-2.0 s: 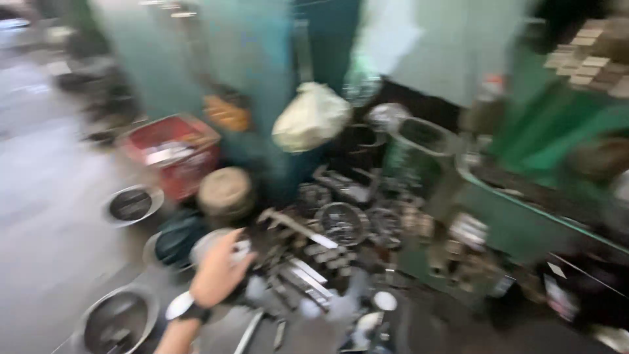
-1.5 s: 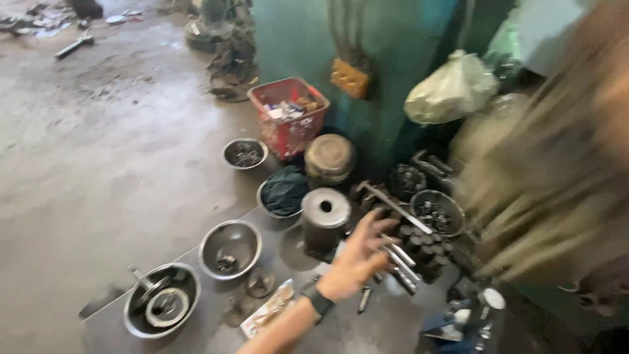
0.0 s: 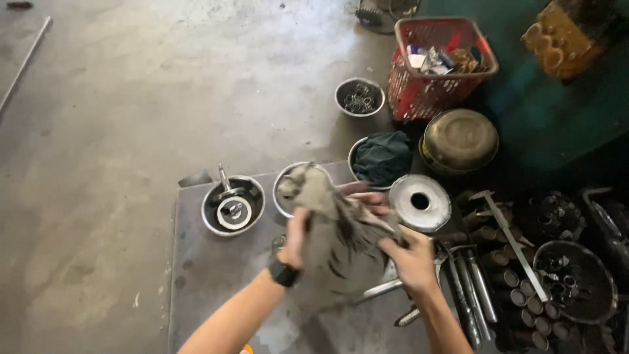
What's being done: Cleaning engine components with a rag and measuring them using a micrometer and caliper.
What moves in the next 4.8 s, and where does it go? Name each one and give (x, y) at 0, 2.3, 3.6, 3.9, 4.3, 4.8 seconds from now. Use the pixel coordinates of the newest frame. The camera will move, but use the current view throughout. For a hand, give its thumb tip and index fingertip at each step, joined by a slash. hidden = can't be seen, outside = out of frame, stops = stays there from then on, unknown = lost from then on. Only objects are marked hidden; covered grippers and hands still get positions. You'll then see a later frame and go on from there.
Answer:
olive-grey rag: (334, 241) (307, 330) (316, 320) stops
white and brown plastic parts packet: (316, 265) (316, 265) (316, 265) (323, 266) (330, 279) (369, 229)
left hand: (306, 193)/(335, 186) (251, 329)/(255, 314) (303, 306)/(305, 300) (309, 296)/(301, 273) (317, 308)/(312, 272) (321, 286)/(323, 267)
right hand: (393, 236)/(390, 223) outside (338, 300)/(337, 291) (342, 288)/(343, 256) (343, 314)/(343, 283) (361, 254)/(385, 247)

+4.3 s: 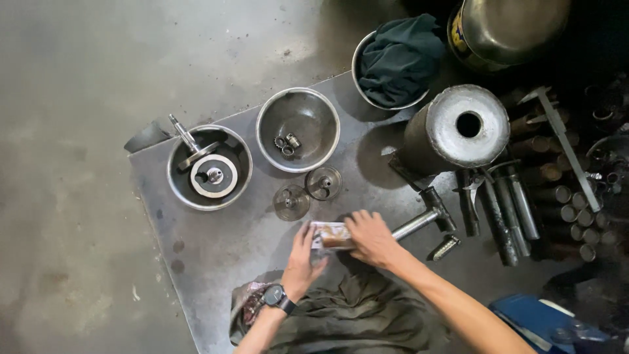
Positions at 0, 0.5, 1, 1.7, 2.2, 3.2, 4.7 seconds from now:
white and brown plastic parts packet: (336, 236) (376, 161) (373, 169) stops
short shiny steel pin: (292, 141) (292, 141) (307, 161) (330, 191) (312, 193) (266, 185) (322, 211)
dark green rag: (398, 60) (398, 60) (398, 60) (398, 60) (398, 60) (546, 22) (342, 236)
left hand: (325, 259)/(313, 224) (328, 250)/(327, 229) (294, 140)/(285, 123) (323, 210)/(293, 171) (301, 198)/(309, 188) (264, 207)/(272, 187) (317, 234)/(320, 220)
right hand: (355, 255)/(350, 222) (366, 185)/(395, 171) (363, 207)/(374, 190) (334, 207)/(337, 185) (331, 204)/(327, 163) outside (335, 233)/(334, 219)

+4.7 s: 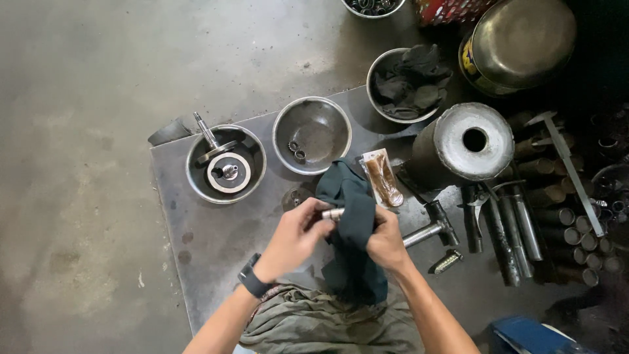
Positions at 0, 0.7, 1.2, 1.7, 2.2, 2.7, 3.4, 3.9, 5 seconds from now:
short shiny steel pin: (334, 213) (341, 216) (355, 234) (324, 224) (439, 177) (518, 198) (428, 106) (487, 119) (343, 49)
dark green rag: (354, 231) (354, 236) (358, 239) (484, 92) (402, 92) stops
micrometer: hidden hidden hidden hidden hidden hidden hidden outside (367, 143)
left hand: (331, 224)/(334, 213) (334, 222)/(334, 213) (338, 242)/(350, 223) (317, 236)/(320, 215) (424, 187)/(435, 160) (512, 203)/(511, 187) (434, 105)/(436, 100) (479, 131)/(486, 130) (340, 54)/(343, 68)
right hand: (347, 229)/(347, 216) (356, 230)/(358, 218) (361, 223)/(354, 219) (575, 75)/(580, 37) (479, 146)/(491, 120) outside outside outside (434, 130)/(392, 124)

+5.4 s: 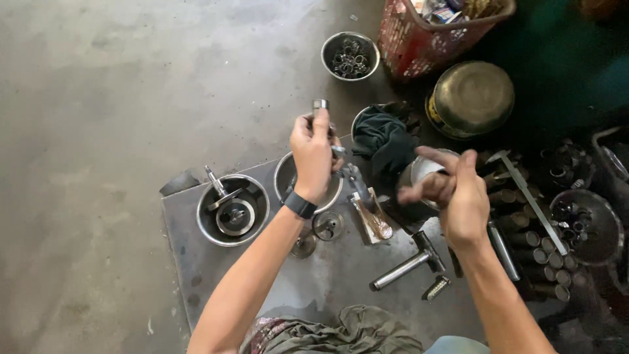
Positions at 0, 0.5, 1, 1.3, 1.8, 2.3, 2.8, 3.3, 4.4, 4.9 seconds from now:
short shiny steel pin: (320, 107) (342, 113) (315, 107) (318, 105) (333, 108) (330, 107) (314, 106) (327, 106) (368, 171) (380, 192)
micrometer: (351, 175) (366, 185) (347, 177) (349, 177) (359, 182) (357, 181) (345, 175) (355, 179) (420, 169) (404, 176)
left hand: (327, 110)/(331, 123) (337, 115)/(342, 125) (319, 108)/(327, 125) (322, 110)/(330, 121) (331, 111)/(335, 121) (331, 110)/(335, 120) (320, 109)/(324, 120) (326, 112)/(330, 121) (370, 180)/(372, 168) (380, 204)/(387, 189)
right hand: (454, 161)/(410, 161) (398, 184)/(377, 170) (458, 157)/(412, 156) (449, 161)/(405, 156) (395, 179)/(366, 171) (410, 172)/(376, 166) (424, 165)/(394, 164) (388, 178)/(366, 169) (444, 151)/(425, 133) (444, 151)/(401, 140)

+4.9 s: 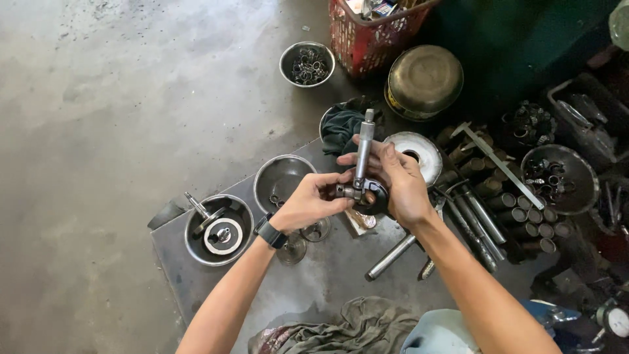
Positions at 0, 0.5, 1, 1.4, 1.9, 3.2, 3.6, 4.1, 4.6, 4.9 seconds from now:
short shiny steel pin: (348, 192) (354, 196) (355, 197) (356, 197) (356, 196) (356, 198) (357, 199) (301, 200) (288, 199) (281, 198)
micrometer: (363, 172) (366, 173) (368, 173) (368, 173) (368, 173) (369, 173) (369, 176) (368, 183) (371, 178) (394, 151)
left hand: (350, 203)/(355, 187) (362, 207)/(356, 195) (363, 209)/(359, 195) (362, 208)/(356, 196) (362, 207)/(358, 194) (365, 210)/(359, 197) (363, 210)/(359, 197) (302, 203)/(299, 199) (307, 180)/(305, 172) (365, 188)/(364, 174)
right hand: (391, 142)/(356, 138) (381, 146)/(364, 147) (386, 145)/(367, 148) (386, 145)/(360, 153) (381, 146)/(362, 152) (397, 139)/(369, 151) (377, 151)/(363, 158) (372, 168)/(357, 169) (368, 178)/(365, 177) (422, 144)/(409, 140)

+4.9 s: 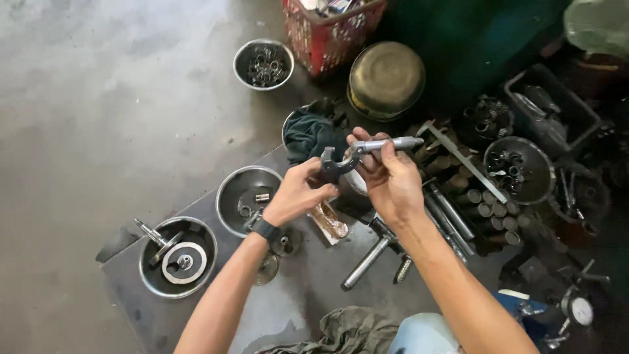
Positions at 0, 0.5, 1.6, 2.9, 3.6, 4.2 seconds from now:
micrometer: (361, 149) (362, 165) hidden hidden hidden hidden
small metal bearing ring: (252, 208) (252, 208) (252, 208) (252, 208) (288, 180) hidden
left hand: (334, 191)/(332, 175) (343, 173)/(340, 190) (332, 226)/(340, 208) (210, 242)/(212, 234) (219, 257)/(221, 247) (229, 265)/(228, 253)
right hand: (389, 141)/(375, 138) (399, 187)/(406, 160) outside (340, 242)/(334, 229) (287, 186)/(288, 177) (507, 187)/(523, 185)

